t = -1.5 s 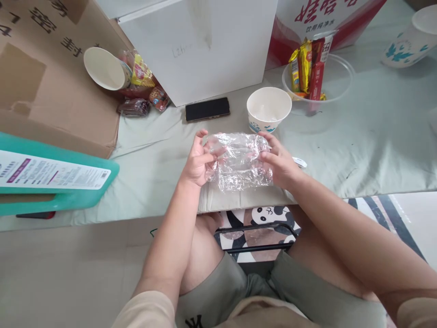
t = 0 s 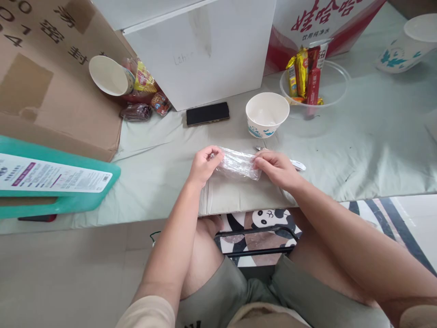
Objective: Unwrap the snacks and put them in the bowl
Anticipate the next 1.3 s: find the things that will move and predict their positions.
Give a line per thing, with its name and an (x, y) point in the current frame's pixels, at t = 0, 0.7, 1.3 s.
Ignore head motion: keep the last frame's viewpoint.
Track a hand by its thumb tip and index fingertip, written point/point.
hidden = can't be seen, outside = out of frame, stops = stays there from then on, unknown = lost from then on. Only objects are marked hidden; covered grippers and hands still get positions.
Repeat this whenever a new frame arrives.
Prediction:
left hand: (223, 154)/(221, 157) (247, 166)/(246, 162) (236, 154)/(241, 157)
right hand: (254, 159)/(256, 166) (247, 167)/(251, 166) (253, 164)/(246, 162)

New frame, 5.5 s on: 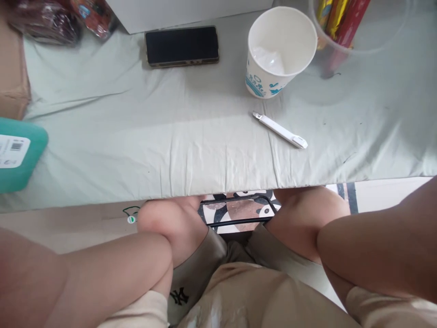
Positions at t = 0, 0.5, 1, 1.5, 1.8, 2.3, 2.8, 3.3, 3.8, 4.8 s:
clear plastic wrap: (96, 18) (96, 18) (96, 18) (96, 18) (96, 18) (96, 18) (86, 10) (123, 66) (235, 97) (225, 102)
red-brown snack packets: (96, 16) (96, 16) (96, 16) (96, 16) (96, 16) (96, 16) (87, 11) (121, 61) (235, 97) (221, 101)
white utility knife: (281, 130) (281, 130) (281, 130) (281, 130) (281, 130) (281, 130) (281, 130) (281, 130) (281, 130) (272, 119)

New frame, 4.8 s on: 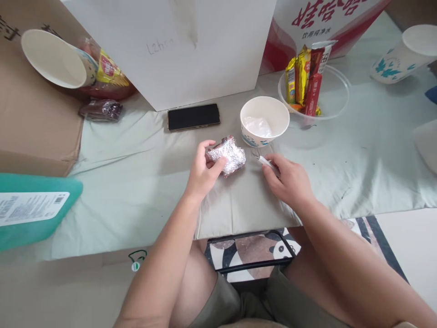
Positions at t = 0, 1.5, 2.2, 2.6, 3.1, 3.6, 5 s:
clear plastic wrap: (228, 156) (233, 159) (233, 160) (234, 160) (234, 161) (231, 161) (234, 165)
red-brown snack packets: (225, 155) (231, 158) (231, 159) (231, 158) (232, 159) (230, 159) (232, 164)
white utility knife: (268, 165) (247, 168) (247, 170) (249, 173) (251, 175) (252, 178) (262, 166)
left hand: (227, 157)/(217, 146) (234, 171)/(230, 151) (234, 170)/(229, 151) (233, 170)/(230, 151) (233, 170)/(230, 152) (230, 168)/(225, 151) (229, 172)/(227, 157)
right hand: (262, 166)/(262, 164) (241, 165)/(252, 183) (245, 169)/(257, 186) (248, 172)/(260, 189) (250, 175)/(264, 192) (250, 178)/(266, 194) (255, 172)/(254, 165)

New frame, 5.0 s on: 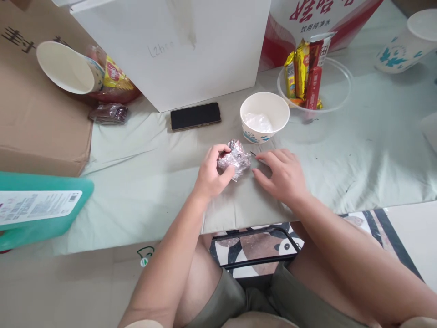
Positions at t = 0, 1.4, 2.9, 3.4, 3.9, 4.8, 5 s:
clear plastic wrap: (235, 160) (241, 170) (226, 158) (229, 154) (219, 161) (230, 186) (230, 186)
red-brown snack packets: (233, 159) (243, 169) (242, 156) (241, 157) (231, 158) (231, 171) (231, 171)
white utility knife: (264, 161) hidden (281, 175) stops
left hand: (231, 167)/(228, 153) (230, 163)/(225, 162) (179, 147)/(175, 145) (200, 163)/(208, 163) (188, 172)/(196, 175) (186, 177)/(193, 187) (146, 161)/(184, 190)
right hand: (256, 167)/(256, 161) (255, 173)/(247, 154) (298, 143)/(295, 141) (282, 155)/(277, 148) (269, 174)/(262, 175) (272, 174)/(260, 174) (251, 193)/(247, 174)

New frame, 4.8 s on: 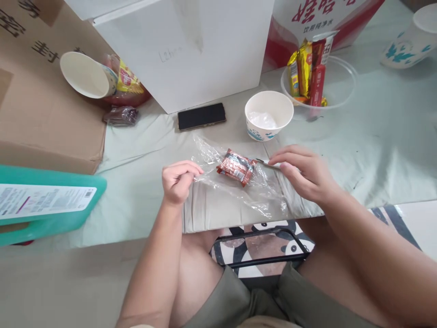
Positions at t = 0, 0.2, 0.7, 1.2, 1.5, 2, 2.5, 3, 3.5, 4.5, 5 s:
clear plastic wrap: (236, 178) (235, 178) (241, 188) (243, 186) (243, 186) (243, 186) (243, 186) (248, 185) (246, 175) (247, 154) (249, 158)
red-brown snack packets: (236, 167) (236, 167) (236, 167) (236, 167) (238, 175) (265, 159) (365, 35) (345, 75) stops
left hand: (193, 171)/(200, 182) (157, 155)/(191, 184) (212, 181)/(192, 194) (207, 166)/(199, 153) (198, 148)/(198, 156) (202, 152)/(202, 159) (208, 152)/(206, 160) (201, 145)/(203, 150) (180, 143)/(176, 142) (196, 143)/(186, 144) (184, 141)/(190, 147)
right hand: (276, 168)/(265, 169) (256, 188)/(252, 170) (289, 151)/(284, 150) (264, 177)/(259, 170) (245, 185)/(235, 163) (264, 173)/(265, 142) (331, 72)/(350, 30) (308, 132)/(318, 108) (288, 141)/(289, 140) (297, 136)/(306, 138) (312, 133)/(314, 137)

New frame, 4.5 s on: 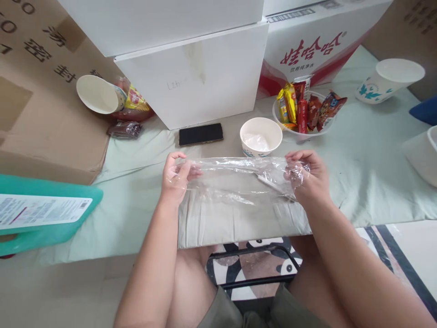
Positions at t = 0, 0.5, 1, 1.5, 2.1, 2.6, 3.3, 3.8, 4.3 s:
clear plastic wrap: (240, 178) (242, 181) (246, 181) (238, 216) (233, 194) (240, 191) (235, 197) (247, 207) (249, 206)
left hand: (196, 161)/(186, 161) (185, 160)/(190, 164) (207, 183)/(207, 159) (198, 202)/(208, 168) (205, 164)/(190, 153) (216, 165)/(207, 159) (220, 176)/(214, 179) (229, 187)/(220, 187) (235, 182)/(228, 181)
right hand: (285, 160)/(294, 162) (299, 158)/(301, 161) (297, 161)/(299, 153) (231, 202)/(225, 186) (241, 184)/(247, 180) (249, 176)/(255, 176) (251, 180)/(258, 164) (267, 178)/(276, 191) (268, 174)/(275, 160)

